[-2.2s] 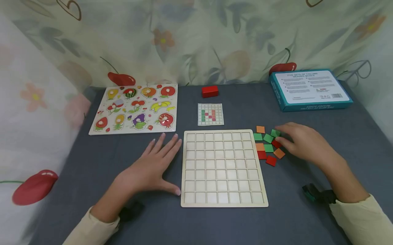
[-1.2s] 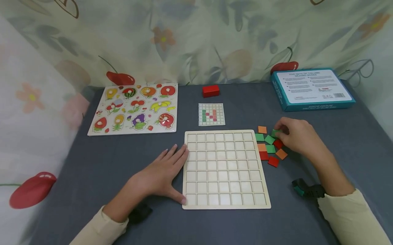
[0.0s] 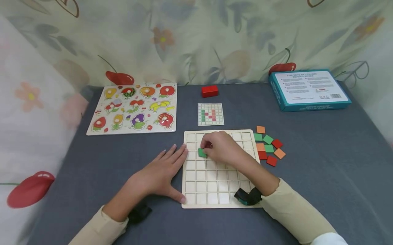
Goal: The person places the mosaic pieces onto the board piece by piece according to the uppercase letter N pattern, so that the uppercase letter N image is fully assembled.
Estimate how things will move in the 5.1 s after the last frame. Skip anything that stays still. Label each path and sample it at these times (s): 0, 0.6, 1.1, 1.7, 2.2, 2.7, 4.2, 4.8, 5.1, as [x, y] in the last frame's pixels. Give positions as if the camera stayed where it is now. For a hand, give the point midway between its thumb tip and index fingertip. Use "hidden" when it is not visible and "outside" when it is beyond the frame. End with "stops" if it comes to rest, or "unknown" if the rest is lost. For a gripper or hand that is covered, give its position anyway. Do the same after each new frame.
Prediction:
green square tile: [258, 137] [258, 137] [258, 137] [258, 137] [259, 136] [234, 146] [200, 165] stops
right hand: [203, 150] [202, 154] [236, 138] [254, 137] [257, 133] [233, 143] [211, 155] [264, 136] [264, 139]

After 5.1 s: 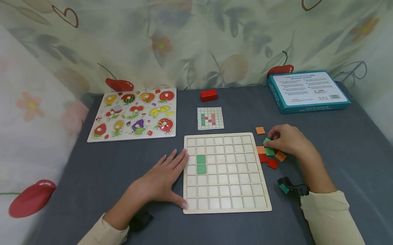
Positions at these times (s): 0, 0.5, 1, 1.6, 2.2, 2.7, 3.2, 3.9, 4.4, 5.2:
green square tile: [268, 142] [264, 140] [239, 151] [208, 174] [201, 180] stops
green square tile: [270, 152] [270, 152] [270, 152] [270, 152] [270, 152] [270, 152] [269, 152] [269, 152] [270, 151] [229, 174]
right hand: [264, 142] [260, 138] [237, 147] [208, 169] [204, 175] [206, 172] [246, 153] [266, 151] [266, 148] [230, 168]

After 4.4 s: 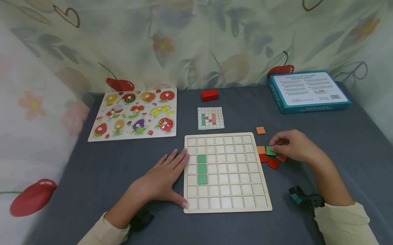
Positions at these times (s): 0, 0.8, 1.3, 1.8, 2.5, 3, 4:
green square tile: [270, 150] [229, 173] [207, 189] [202, 191] stops
red square tile: [278, 146] [278, 146] [278, 146] [278, 146] [278, 146] [279, 146] [255, 149]
right hand: [267, 148] [231, 168] [209, 183] [205, 185] [248, 151] [277, 145] [255, 144]

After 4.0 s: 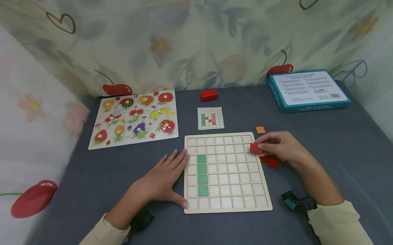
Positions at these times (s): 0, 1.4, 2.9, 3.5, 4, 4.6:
red square tile: [255, 148] [212, 169] stops
red square tile: [273, 163] [273, 163] [271, 160] [272, 161] [271, 159] [262, 161]
right hand: [254, 143] [213, 165] [263, 160] [266, 162] [266, 159] [257, 158]

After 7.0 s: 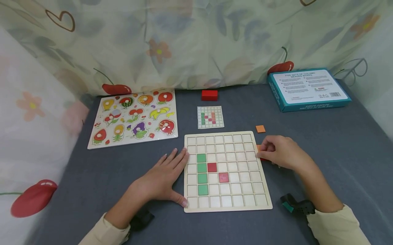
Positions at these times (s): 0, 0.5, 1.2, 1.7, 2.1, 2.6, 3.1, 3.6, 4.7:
red square tile: [264, 159] [267, 157] [270, 157] [264, 162] [249, 174] [236, 188] stops
orange square tile: [287, 152] [287, 152] [287, 152] [287, 152] [287, 152] [287, 152] [287, 152] [287, 148] [268, 157]
right hand: [256, 153] [263, 152] [267, 155] [262, 158] [248, 170] [236, 183] [240, 177] [275, 149] [264, 155]

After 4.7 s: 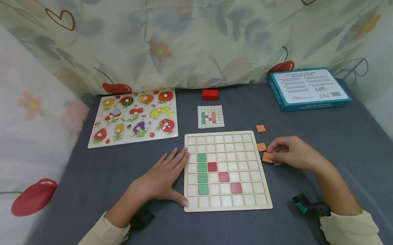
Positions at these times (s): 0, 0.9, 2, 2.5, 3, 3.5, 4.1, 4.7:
orange square tile: [268, 157] [235, 172] [235, 176] stops
orange square tile: [262, 147] [262, 147] [261, 146] [262, 147] [259, 149] [245, 156] [233, 165] [233, 165]
right hand: [265, 155] [236, 169] [257, 147] [258, 147] [257, 146] [244, 152] [232, 161] [234, 152]

